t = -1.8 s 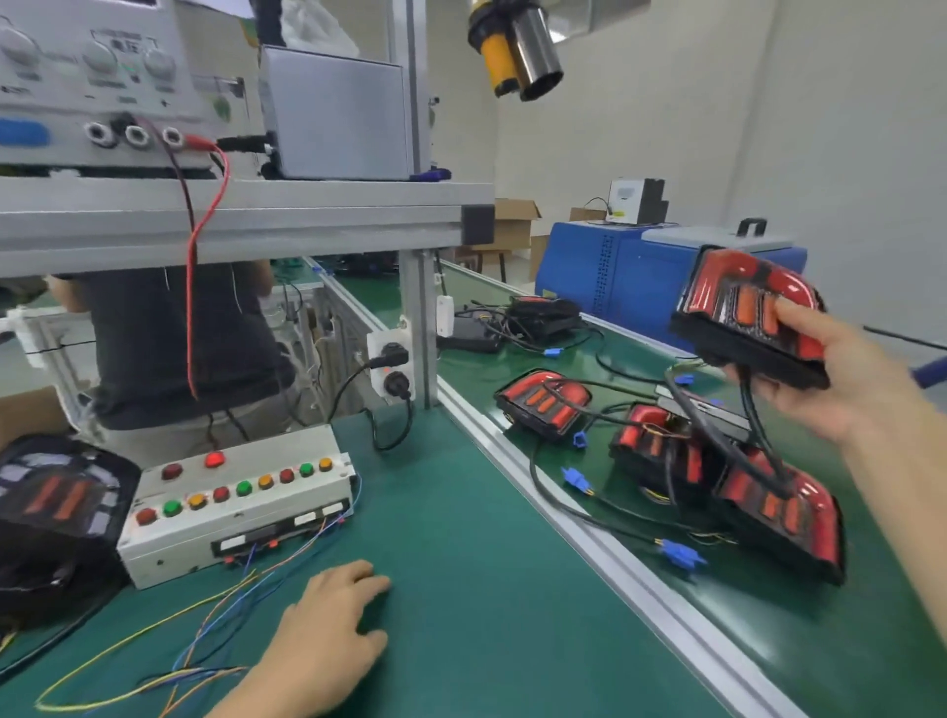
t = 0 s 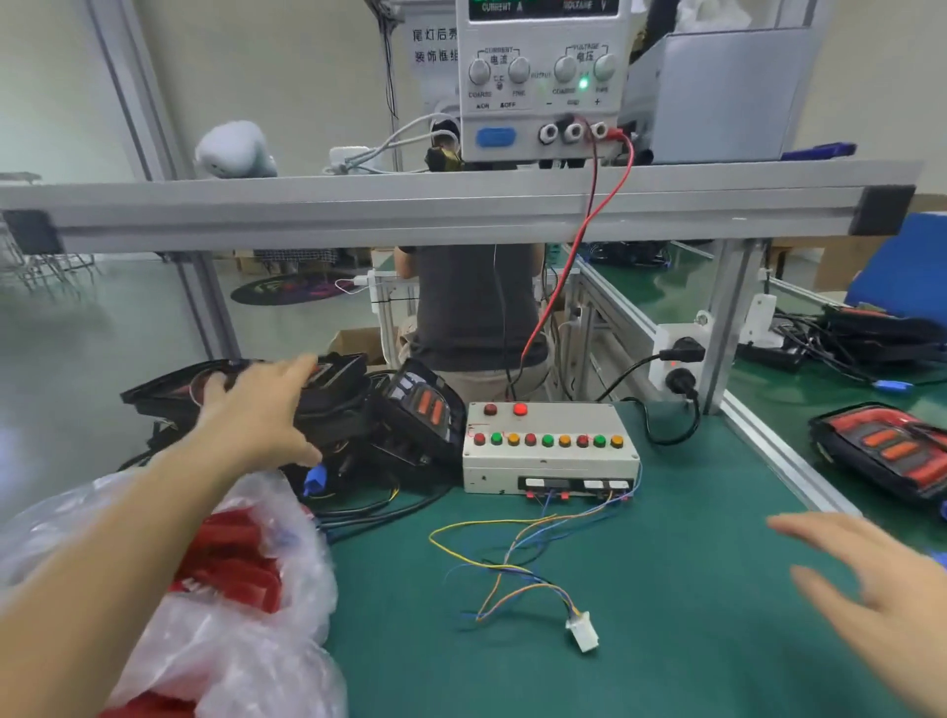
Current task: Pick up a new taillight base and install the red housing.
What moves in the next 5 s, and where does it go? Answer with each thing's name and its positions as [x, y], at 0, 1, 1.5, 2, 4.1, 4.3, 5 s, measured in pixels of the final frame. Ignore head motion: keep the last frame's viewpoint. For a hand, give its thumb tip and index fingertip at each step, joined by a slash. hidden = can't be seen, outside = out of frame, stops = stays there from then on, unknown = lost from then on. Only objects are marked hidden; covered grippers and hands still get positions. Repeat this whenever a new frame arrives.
black taillight base with orange strips and cable: [323, 385] [407, 418] [659, 520] [702, 556] [639, 594] stops
curved red housing piece: hidden hidden hidden hidden [342, 395] [545, 445] [681, 489]

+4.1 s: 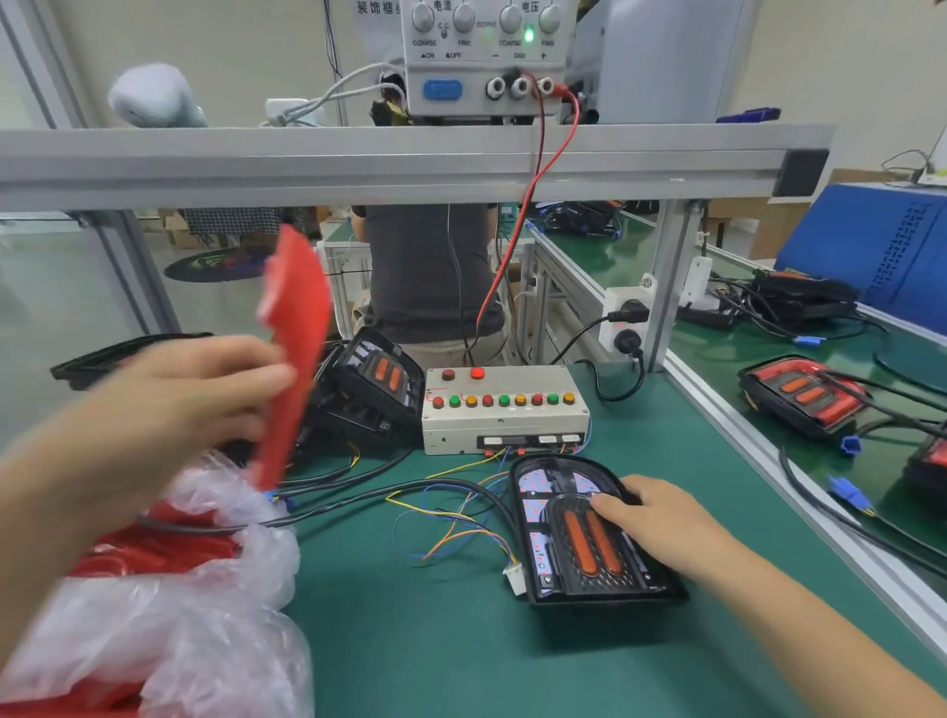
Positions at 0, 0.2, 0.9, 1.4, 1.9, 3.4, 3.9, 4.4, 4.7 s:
black taillight base with orange strips and cable: [589, 533] [594, 530] [595, 532] [588, 535] [584, 541] [588, 536] [585, 528] [575, 559] [575, 559]
curved red housing piece: [293, 355] [499, 398] [624, 433] [628, 500] [616, 504] [612, 503] [610, 500] hidden hidden
curved red housing piece: hidden hidden hidden hidden hidden hidden hidden [517, 440] [573, 446]
left hand: [292, 378]/[307, 367] [508, 409]/[517, 411] [546, 416]/[542, 431] [514, 483]/[523, 471] [581, 436]/[565, 449] unknown
right hand: [589, 492]/[606, 507] [588, 489]/[604, 490] [641, 475]/[630, 475] [640, 530]/[633, 499] [610, 534]/[624, 496] [614, 517]/[600, 545] [613, 507]/[602, 535] [535, 511]/[541, 484] [566, 540]/[579, 491]

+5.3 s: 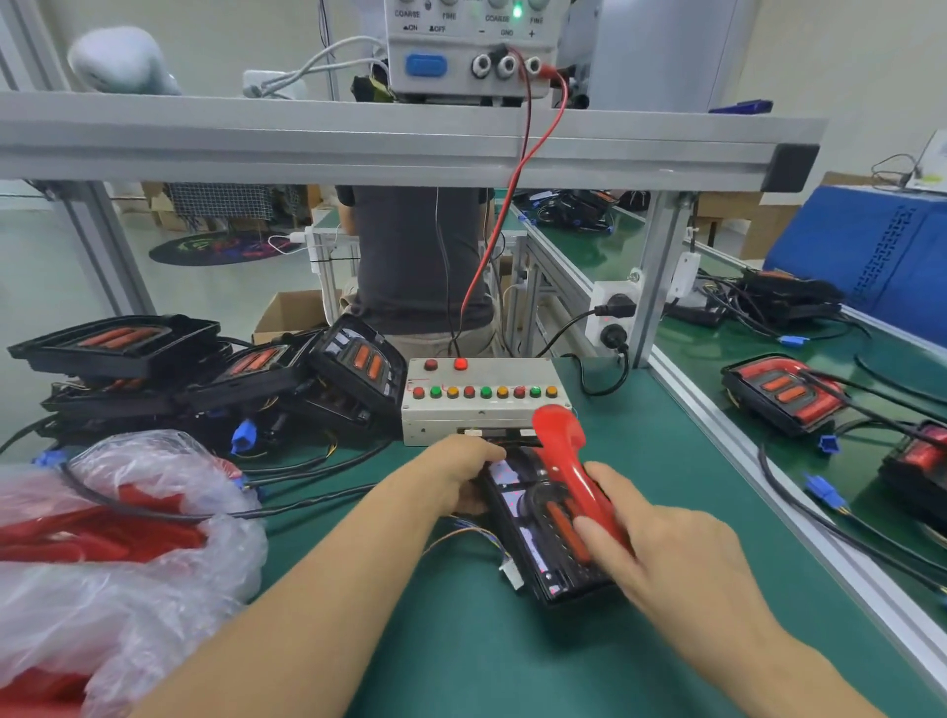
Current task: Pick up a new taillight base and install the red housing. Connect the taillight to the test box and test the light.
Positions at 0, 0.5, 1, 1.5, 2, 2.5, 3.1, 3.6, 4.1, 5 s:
black taillight base with orange strips and cable: [550, 526] [565, 491] [566, 479] [572, 469] [583, 478] [594, 472] [613, 456] [665, 445] [705, 436] [635, 481]
curved red housing piece: hidden [588, 465] [596, 455] [602, 435] [616, 445] [629, 445] [656, 444] [712, 433] [759, 424] hidden
curved red housing piece: [574, 471] [512, 484] [519, 481] [527, 477] [535, 484] [537, 474] [558, 443] [613, 428] [659, 415] hidden
left hand: [502, 457]/[505, 465] [503, 411]/[522, 422] [530, 438]/[520, 403] [526, 413]/[518, 379] [529, 417]/[528, 403] [543, 413]/[529, 402] [610, 398]/[607, 381] [315, 505]/[342, 484] [313, 420]/[323, 422] [540, 448]/[547, 453]
right hand: [572, 509]/[568, 464] [545, 558]/[547, 511] [534, 566]/[530, 513] [572, 532]/[549, 501] [565, 576]/[547, 534] [555, 570]/[544, 535] [714, 426]/[570, 410] unknown

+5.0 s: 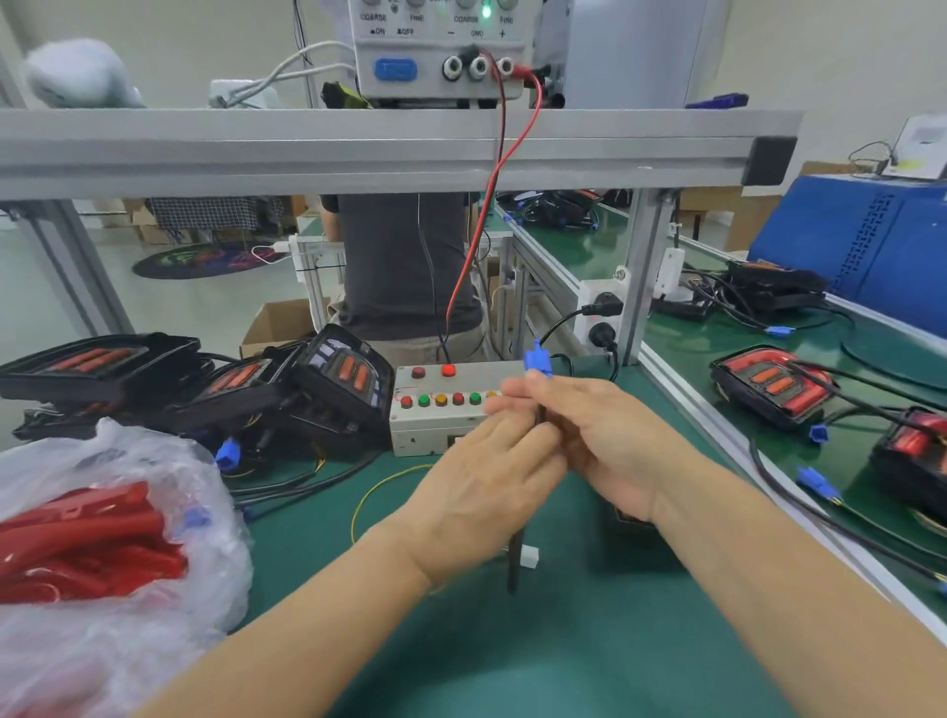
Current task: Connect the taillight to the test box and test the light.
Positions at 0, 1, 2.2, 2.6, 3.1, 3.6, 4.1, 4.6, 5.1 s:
black taillight base with orange strips and cable: [633, 512] [633, 512] [633, 512] [652, 478] [710, 409] [553, 466] [574, 461] [582, 457] [595, 457]
curved red housing piece: hidden hidden [708, 505] [691, 465] [763, 410] [590, 454] [623, 452] [625, 449] [637, 448]
curved red housing piece: hidden [612, 462] [612, 462] [602, 471] [685, 378] [507, 457] [534, 454] [536, 450] [548, 448]
white connector with coloured wires: [528, 557] [466, 471] [459, 448] [416, 459] [485, 474] [457, 486] stops
left hand: [531, 455]/[538, 460] [450, 469]/[464, 468] [457, 460]/[473, 447] [409, 471]/[414, 470] [459, 484]/[484, 471] [408, 467]/[456, 424] [397, 424]/[403, 382] [396, 412]/[407, 389] [450, 436]/[465, 366]
right hand: [521, 378]/[492, 394] [578, 362]/[566, 355] [628, 397]/[637, 396] [654, 482]/[668, 507] [738, 407]/[724, 406] [575, 453]/[546, 469] [647, 446]/[584, 461] [646, 447]/[590, 456] [655, 451]/[599, 464]

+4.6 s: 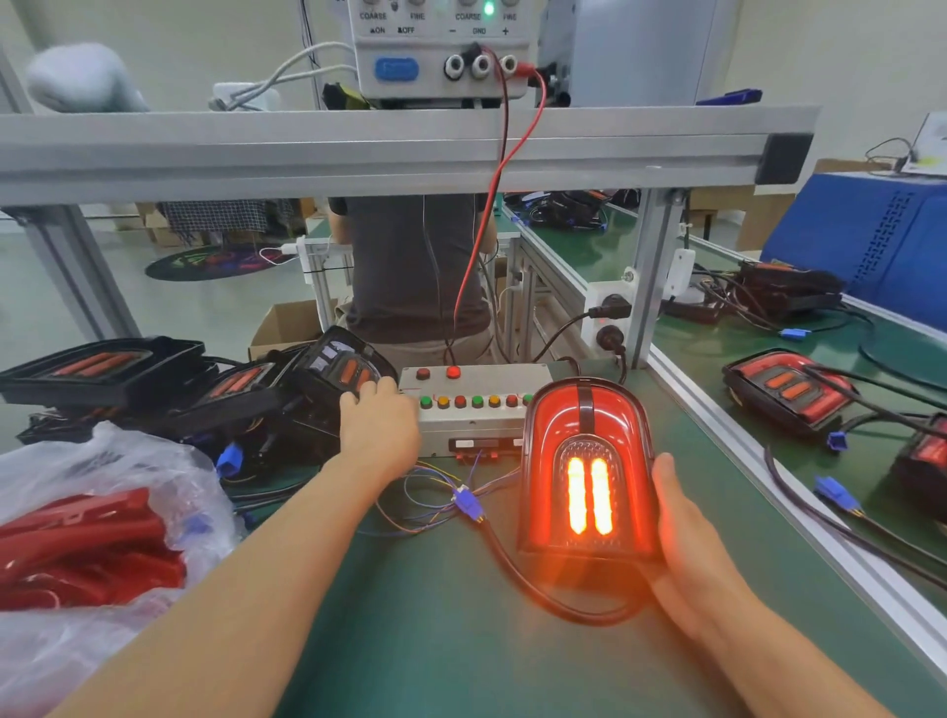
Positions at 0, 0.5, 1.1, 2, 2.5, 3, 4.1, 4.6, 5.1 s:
black taillight base with orange strips and cable: [587, 474] [600, 473] [609, 478] [617, 448] [622, 448] [641, 446] [674, 491] [689, 501] [699, 508]
curved red housing piece: [633, 459] [646, 458] [651, 461] [661, 434] [667, 433] [688, 432] [719, 476] [712, 463] [736, 497]
curved red housing piece: [542, 459] [554, 456] [559, 462] [563, 432] [568, 431] [585, 427] [622, 475] [650, 477] [648, 482]
white connector with coloured wires: [459, 493] [459, 493] [459, 493] [459, 493] [459, 493] [459, 493] [459, 493] [494, 492] [490, 485]
left hand: [399, 417]/[411, 393] [454, 442]/[469, 371] [497, 443]/[516, 382] [506, 435]/[524, 389] [509, 441]/[525, 389] [506, 436]/[527, 384] [446, 486]/[490, 470] [487, 482]/[505, 475] [493, 492]/[510, 462]
right hand: [655, 456]/[598, 464] [665, 460]/[607, 472] [673, 463]/[610, 475] [685, 432]/[618, 442] [688, 429]/[622, 437] [706, 425]/[639, 434] [722, 468]/[685, 490] [724, 464]/[734, 455] [498, 482]/[511, 481]

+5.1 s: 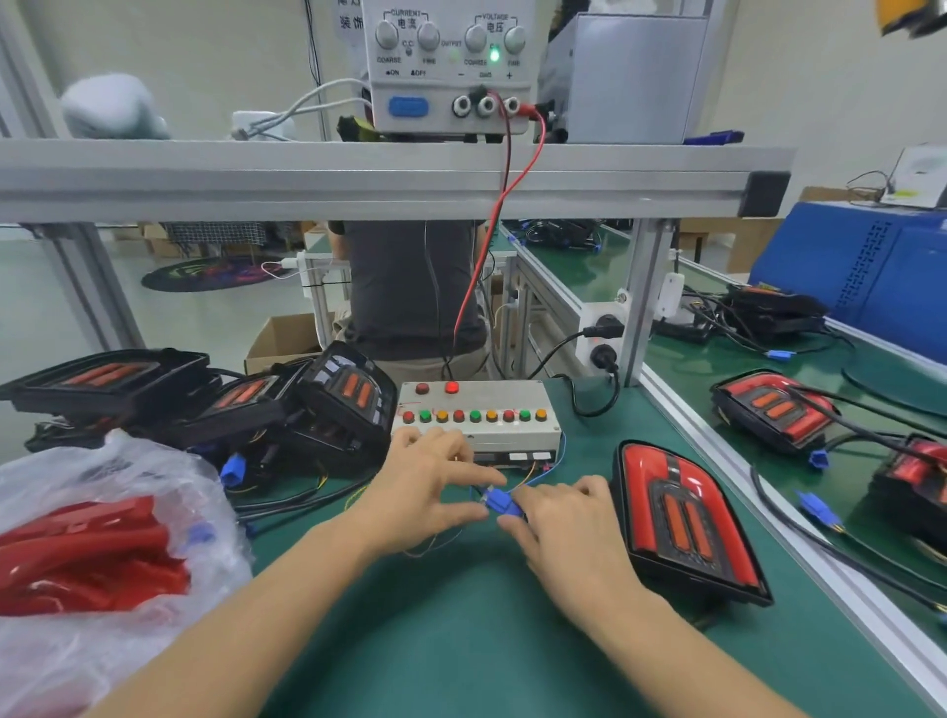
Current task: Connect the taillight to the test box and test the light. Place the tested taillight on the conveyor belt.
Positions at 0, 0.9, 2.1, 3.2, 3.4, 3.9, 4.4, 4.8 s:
black taillight base with orange strips and cable: [687, 521] [678, 514] [822, 441] hidden hidden [881, 438] hidden hidden
curved red housing piece: [722, 511] [712, 486] [893, 443] hidden hidden hidden hidden hidden
curved red housing piece: [639, 496] [636, 482] [771, 399] hidden hidden hidden hidden hidden
white connector with coloured wires: [487, 497] [506, 541] stops
left hand: [491, 504]/[507, 475] [665, 513]/[598, 460] [660, 430]/[672, 444] unknown
right hand: [495, 494]/[508, 493] [671, 497]/[711, 510] [821, 441]/[786, 427] unknown

